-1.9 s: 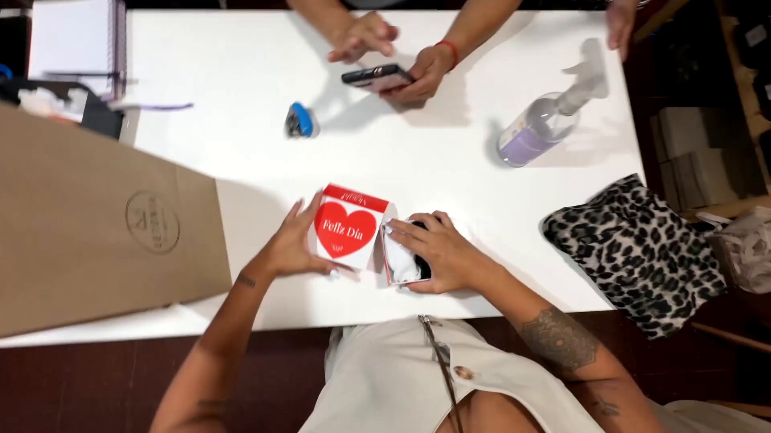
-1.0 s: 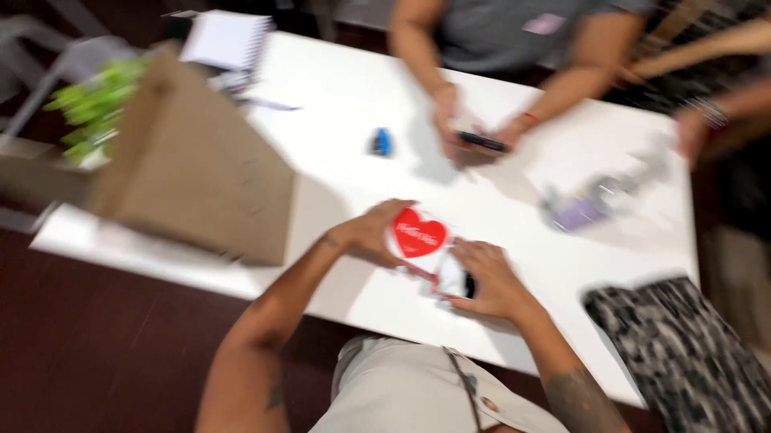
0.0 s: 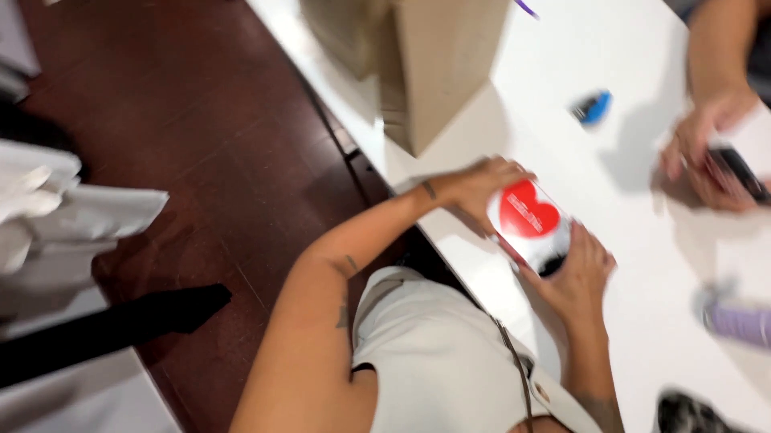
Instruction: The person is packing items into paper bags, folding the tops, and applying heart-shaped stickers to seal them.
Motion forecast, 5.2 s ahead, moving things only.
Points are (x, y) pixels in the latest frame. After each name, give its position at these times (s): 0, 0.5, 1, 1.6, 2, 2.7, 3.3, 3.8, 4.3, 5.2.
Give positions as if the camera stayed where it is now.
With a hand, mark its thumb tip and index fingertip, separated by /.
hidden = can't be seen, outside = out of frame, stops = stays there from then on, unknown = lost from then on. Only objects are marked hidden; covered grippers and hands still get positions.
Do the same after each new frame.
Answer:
red and white Feliz Día heart box: (525, 214) (534, 212) (541, 213) (544, 215) (544, 215) (557, 213) (561, 220) (607, 232) outside (759, 328)
inner box tray with black and white garments: (548, 253) (571, 260) (566, 258) (570, 257) (570, 247) hidden hidden hidden hidden hidden
brown Letonia paper bag: (443, 60) (443, 60) (443, 60) (443, 60) (443, 60) (443, 60) (443, 60) (443, 60) (564, 138) (618, 174)
left hand: (494, 240)/(537, 175) (491, 240)/(537, 176) (499, 235)/(549, 177) (504, 240)/(550, 180) (506, 240)/(550, 178) (510, 238)/(551, 164) (547, 226)/(580, 164) outside (565, 211)/(552, 221) (603, 220)/(556, 239)
right hand: (520, 269)/(576, 222) (520, 285)/(570, 240) (521, 273)/(551, 237) (511, 270)/(569, 240) (513, 255)/(591, 233) (591, 256)/(595, 226) (545, 239)/(609, 234) (588, 267)/(590, 246) outside (719, 336)/(756, 279)

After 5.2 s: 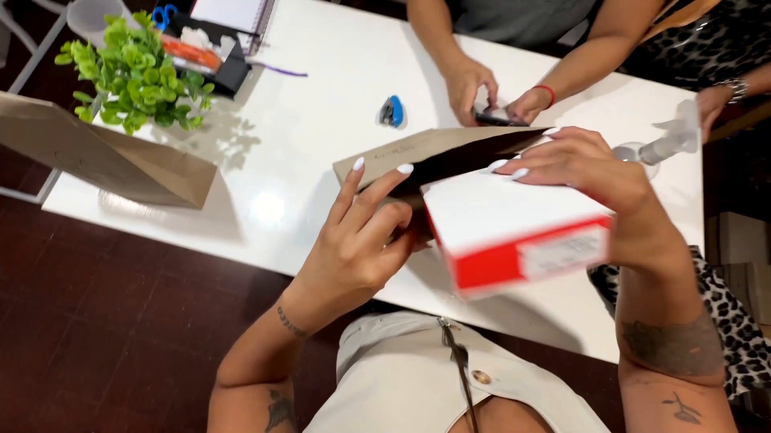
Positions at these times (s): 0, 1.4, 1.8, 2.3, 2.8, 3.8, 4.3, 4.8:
red and white Feliz Día heart box: (516, 229) (432, 222) (435, 221) (435, 221) hidden hidden hidden hidden
brown Letonia paper bag: (416, 162) (445, 220) (453, 235) (465, 208) (423, 164) (404, 169) (398, 174) (309, 79)
left hand: (400, 217)/(386, 251) (433, 277)/(420, 284) (418, 277)/(391, 306) (411, 229)/(390, 225) (384, 221)/(336, 170) (356, 197)/(318, 166) (316, 137)/(303, 159) (219, 39)/(214, 34)
right hand: (531, 235)/(521, 183) (453, 228)/(479, 225) (490, 220)/(517, 216) (563, 263)/(539, 131) (442, 220)/(457, 168) (449, 182)/(461, 154) (465, 113)/(501, 143) unknown

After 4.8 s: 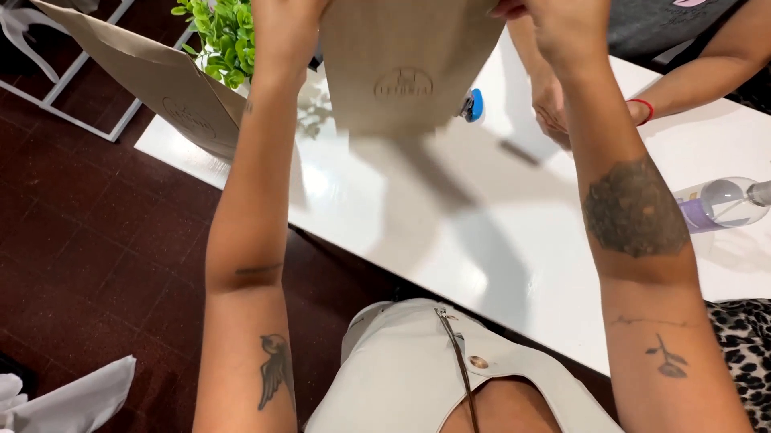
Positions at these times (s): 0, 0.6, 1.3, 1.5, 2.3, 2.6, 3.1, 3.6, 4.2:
brown Letonia paper bag: (404, 60) (403, 135) (402, 140) (403, 139) (404, 126) (404, 127) (406, 125) (414, 130) (416, 144)
left hand: (344, 9)/(343, 4) (364, 221)/(364, 213) (363, 195)/(361, 193) (398, 213)/(408, 197) (412, 221)/(416, 196) (375, 216)/(371, 198) (366, 199)/(366, 199) (370, 190)/(366, 189) (371, 186)/(363, 187)

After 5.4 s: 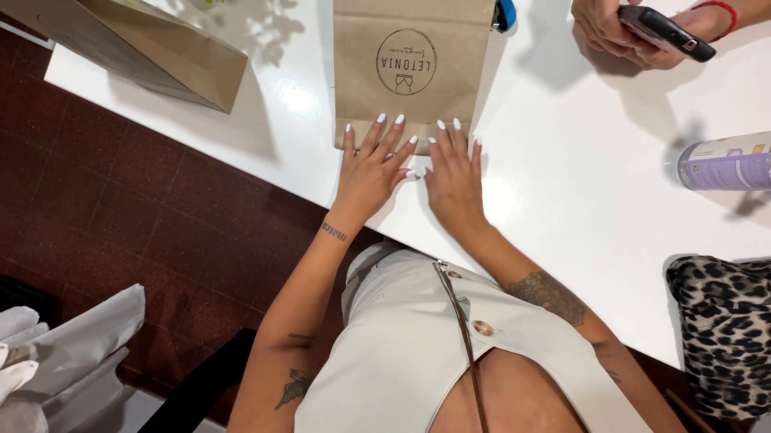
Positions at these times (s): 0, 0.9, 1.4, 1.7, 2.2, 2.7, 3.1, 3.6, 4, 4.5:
brown Letonia paper bag: (408, 66) (408, 66) (407, 67) (410, 66) (414, 59) (413, 57) (414, 54) (417, 51) (426, 49) (376, 12)
left hand: (413, 169)/(416, 142) (412, 168)/(417, 142) (393, 169)/(400, 140) (363, 165)/(367, 136) (423, 184)/(418, 150) (378, 174)/(377, 144) (346, 168)/(349, 143) (343, 152)/(351, 138) (349, 146)/(352, 145) (247, 43)/(289, 42)
right hand: (432, 164)/(430, 140) (399, 191)/(421, 145) (397, 196)/(421, 145) (410, 197)/(446, 148) (417, 198)/(453, 152) (419, 198)/(454, 155) (372, 198)/(378, 150) (464, 166)/(460, 145) (452, 167)/(464, 167) (519, 24)/(523, 40)

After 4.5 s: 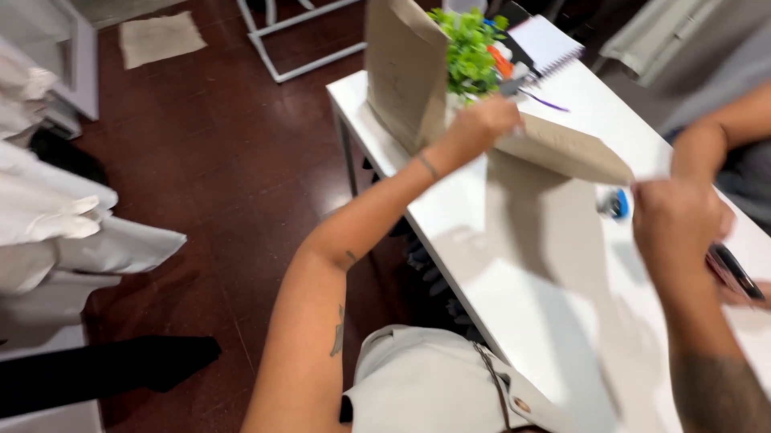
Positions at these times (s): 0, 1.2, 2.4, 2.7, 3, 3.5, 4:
brown Letonia paper bag: (557, 150) (588, 148) (610, 146) stops
black organizer box with orange dividers: (508, 63) (508, 63) (501, 34) (507, 47) (503, 65) (487, 103) (481, 118)
left hand: (495, 118)/(520, 129) (580, 64)/(577, 69) (471, 143)/(466, 119) (471, 133)/(468, 114) (459, 122)/(462, 119) (448, 120)/(453, 117) (461, 126)/(452, 118)
right hand: (648, 199)/(647, 209) (695, 138)/(699, 153) (495, 87)/(520, 46) (486, 104)/(512, 62) (474, 111)/(489, 86) (459, 134)/(462, 112) (519, 168)/(520, 157)

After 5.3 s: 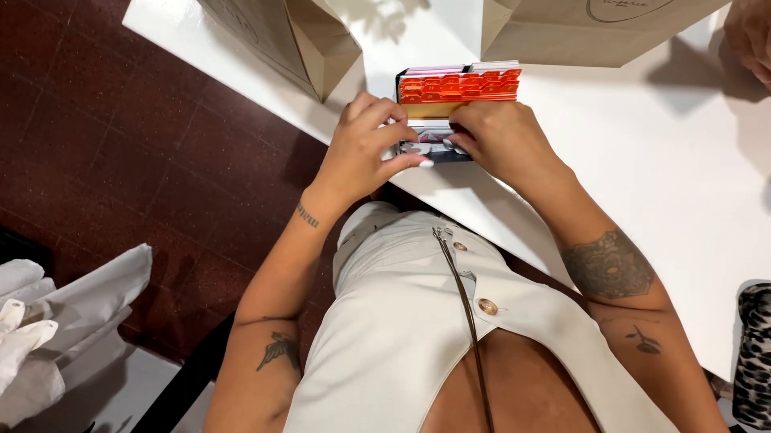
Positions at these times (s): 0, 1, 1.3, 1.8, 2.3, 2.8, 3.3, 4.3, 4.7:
pink and white sticker: hidden hidden hidden hidden hidden (467, 100) (557, 126) hidden hidden
left hand: (427, 157)/(412, 141) (421, 141)/(412, 140) (429, 131)/(419, 134) (425, 143)/(410, 132) (417, 140)/(415, 123) (415, 136)/(419, 116) (394, 131)/(431, 126) (416, 133)/(434, 129) (435, 122)/(444, 120)
right hand: (459, 139)/(454, 125) (456, 134)/(453, 132) (450, 129)/(443, 128) (426, 128)/(425, 132) (436, 121)/(433, 129) (497, 96)/(502, 88) (576, 135)/(590, 120) (494, 121)/(483, 115) (501, 121)/(492, 117)

